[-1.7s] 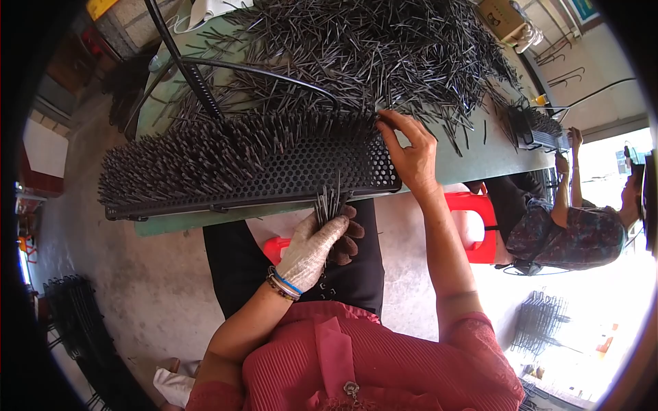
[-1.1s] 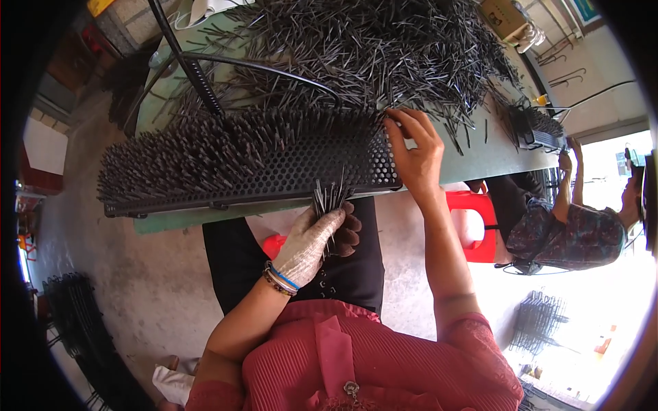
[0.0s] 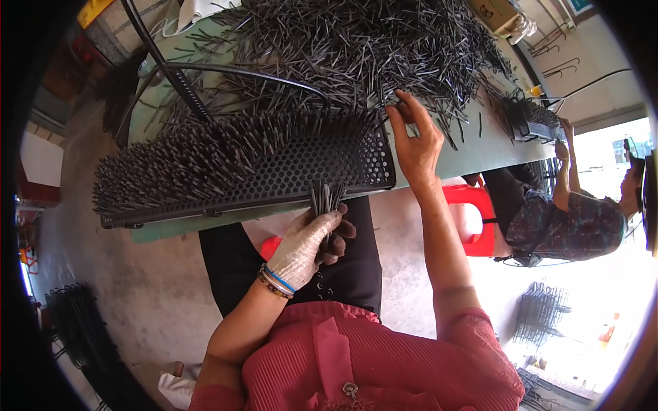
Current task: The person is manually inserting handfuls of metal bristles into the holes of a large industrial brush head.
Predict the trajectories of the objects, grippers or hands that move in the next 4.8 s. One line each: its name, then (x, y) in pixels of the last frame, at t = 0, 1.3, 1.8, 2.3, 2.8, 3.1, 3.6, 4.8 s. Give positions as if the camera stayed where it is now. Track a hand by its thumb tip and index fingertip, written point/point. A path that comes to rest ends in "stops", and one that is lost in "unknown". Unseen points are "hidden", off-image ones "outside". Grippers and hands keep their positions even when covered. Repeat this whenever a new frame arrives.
bundle of dark metal bristles: (326, 203) (331, 202) (317, 199) (292, 207) (295, 210) (297, 203) (298, 204) (300, 197)
left hand: (333, 214)/(344, 216) (340, 215)/(348, 214) (325, 209)/(337, 206) (301, 214)/(315, 209) (300, 213)/(317, 208) (303, 215)/(319, 213) (305, 218)/(318, 215) (304, 208)/(319, 204)
right hand: (390, 111)/(398, 93) (401, 109)/(405, 99) (367, 150)/(372, 142) (336, 142)/(332, 131) (314, 112)/(313, 101) (302, 126)/(297, 110) (308, 121)/(303, 104) (330, 114)/(330, 87)

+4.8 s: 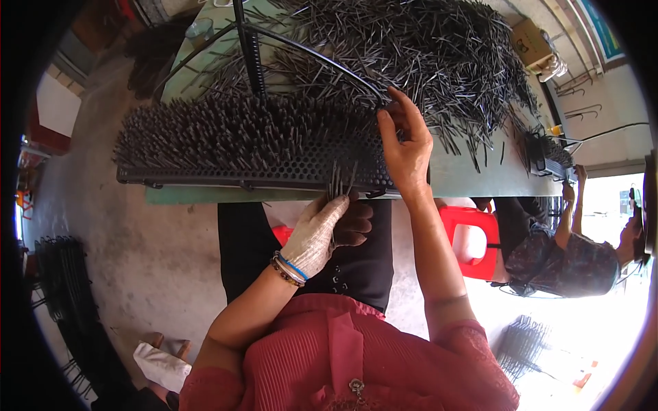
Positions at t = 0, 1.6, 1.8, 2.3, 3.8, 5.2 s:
bundle of dark metal bristles: (338, 187) (344, 187) (346, 187) (344, 187) (343, 187) (354, 189)
right hand: (383, 114)/(390, 90) (396, 109)/(396, 100) (395, 108)/(394, 99) (392, 109)/(393, 100) (389, 128)/(390, 118) (357, 165)/(356, 161)

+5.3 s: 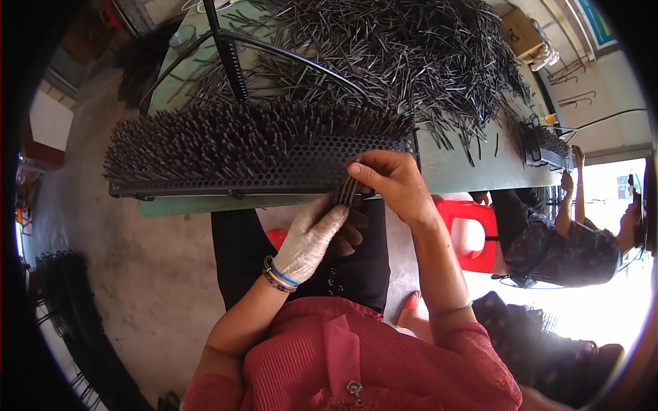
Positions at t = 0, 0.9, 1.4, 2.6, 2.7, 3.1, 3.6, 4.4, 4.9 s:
bundle of dark metal bristles: (347, 192) (337, 201) (337, 201) (347, 200) (343, 200) (349, 201) hidden hidden hidden
left hand: (343, 206)/(354, 202) (344, 213)/(355, 211) (343, 212)/(356, 211) (349, 216)/(360, 214) (346, 213)/(357, 211) (353, 211)/(366, 211) (357, 224)/(363, 218) (354, 224)/(361, 219) (360, 221)/(367, 216)
right hand: (351, 169)/(346, 167) (393, 117)/(392, 105) (387, 125)/(385, 114) (380, 126)/(379, 110) (379, 124)/(379, 108) (349, 195)/(352, 179) (419, 123)/(421, 117) (399, 127)/(404, 117) (407, 132)/(410, 124)

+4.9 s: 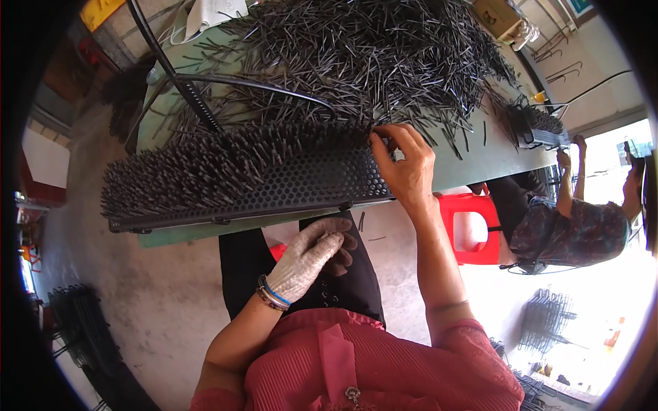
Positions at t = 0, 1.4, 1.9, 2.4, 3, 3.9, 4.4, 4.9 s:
bundle of dark metal bristles: hidden (302, 65) (302, 77) (310, 17) (322, 19) (348, 29) (356, 41) (356, 50)
left hand: (338, 235)/(349, 228) (286, 79)/(295, 56) (286, 92)/(278, 77) (304, 41)/(294, 30) (335, 3)/(337, 8) (369, 25)/(363, 28) (369, 43)/(368, 50) (366, 54)/(366, 65)
right hand: (379, 138)/(380, 129) (427, 151)/(428, 148) (428, 151)/(428, 148) (428, 151)/(428, 148) (440, 122)/(436, 116) (383, 40)/(367, 39) (405, 31)/(365, 48) (407, 26)/(411, 25)

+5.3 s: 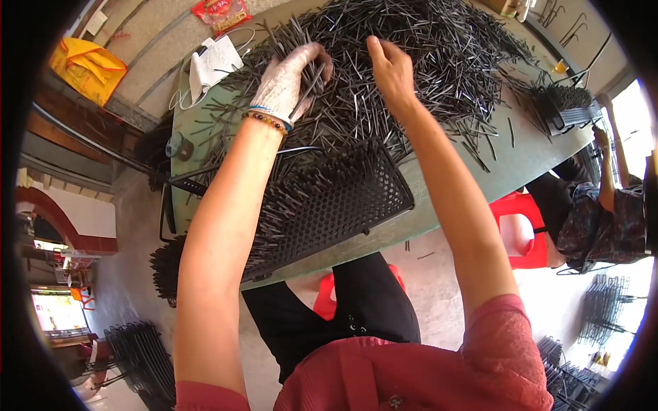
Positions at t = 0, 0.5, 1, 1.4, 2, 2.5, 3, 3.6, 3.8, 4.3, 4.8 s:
bundle of dark metal bristles: (299, 60) (309, 68) (315, 265) (316, 268) (321, 267) (320, 268) (325, 268) (324, 268) (325, 267) (321, 266) (318, 267)
left hand: (319, 45)/(327, 55) (304, 39)/(294, 40) (327, 268)/(336, 260) (330, 276)/(338, 272) (332, 272)/(340, 259) (332, 273)/(339, 265) (339, 277)/(337, 263) (337, 278)/(334, 262) (337, 280)/(335, 264) (335, 280)/(334, 260) (334, 285)/(332, 264)
right hand: (369, 45)/(372, 43) (334, 97)/(316, 101) (315, 175)/(314, 162) (337, 216)/(349, 227) (322, 168)/(324, 164) (310, 181)/(313, 172) (307, 187)/(303, 171) (315, 180)/(304, 155) (315, 181)/(303, 158) (317, 191)/(310, 180) (312, 222)/(315, 210)

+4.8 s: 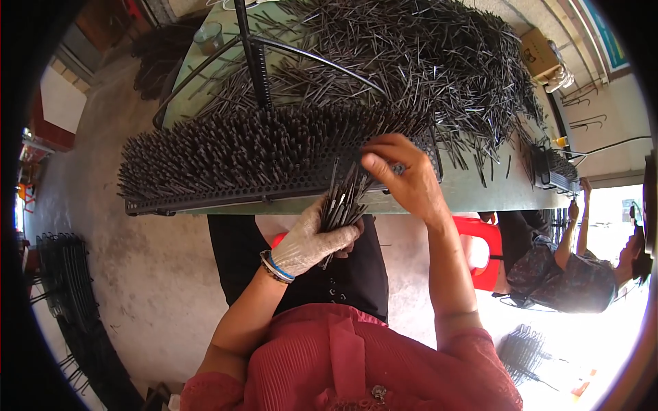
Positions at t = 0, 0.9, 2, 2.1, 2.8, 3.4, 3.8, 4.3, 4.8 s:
bundle of dark metal bristles: (342, 209) (351, 219) (350, 219) (350, 218) (344, 216) (344, 217) (345, 215) (344, 215) (338, 216)
left hand: (357, 231)/(355, 210) (364, 235)/(368, 215) (360, 231)/(367, 214) (360, 228)/(367, 214) (353, 223)/(354, 217) (355, 225)/(355, 215) (358, 228)/(356, 209) (357, 221)/(363, 216) (352, 220)/(357, 217)
right hand: (365, 159)/(366, 150) (405, 108)/(403, 106) (392, 116)/(393, 107) (391, 115)/(392, 106) (378, 127)/(380, 105) (377, 125)/(372, 104) (354, 165)/(363, 138) (374, 122)/(375, 110) (355, 134)/(355, 120)

